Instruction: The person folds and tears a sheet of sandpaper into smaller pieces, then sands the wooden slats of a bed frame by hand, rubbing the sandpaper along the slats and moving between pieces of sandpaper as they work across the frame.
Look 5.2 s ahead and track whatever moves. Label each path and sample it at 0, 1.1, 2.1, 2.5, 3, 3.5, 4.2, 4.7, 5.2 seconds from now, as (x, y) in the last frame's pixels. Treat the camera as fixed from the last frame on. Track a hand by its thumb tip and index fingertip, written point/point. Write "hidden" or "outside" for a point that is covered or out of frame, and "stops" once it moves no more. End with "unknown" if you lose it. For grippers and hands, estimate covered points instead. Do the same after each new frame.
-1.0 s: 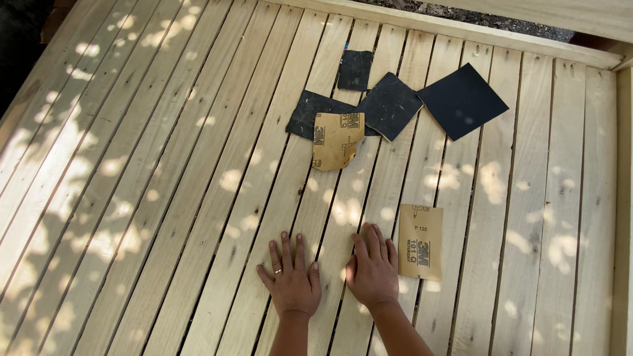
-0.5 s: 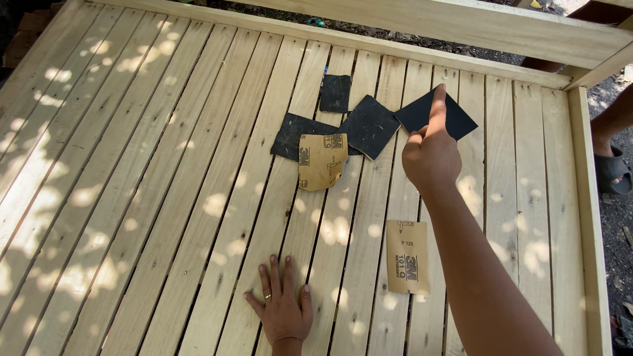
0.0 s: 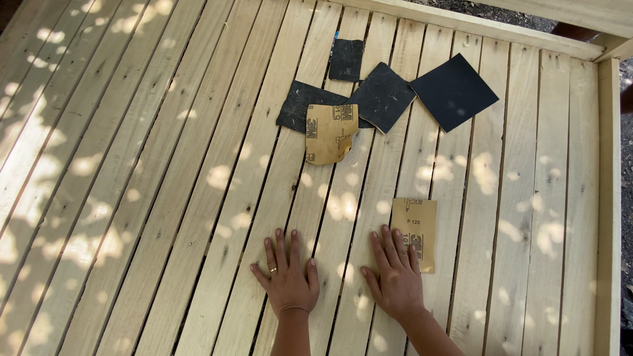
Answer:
tan rectangular 3M sandpaper sheet: (414, 234) (383, 219) (379, 220) (373, 218) (383, 219) (375, 226) (379, 216) (381, 210) (366, 230)
right hand: (365, 263)/(380, 229) (360, 212)/(406, 199) (364, 217)/(395, 198) (364, 221)/(388, 194) (368, 226)/(391, 206) (361, 230)/(390, 202) (364, 237)/(394, 215) (367, 242)/(399, 209) (359, 253)/(382, 212)

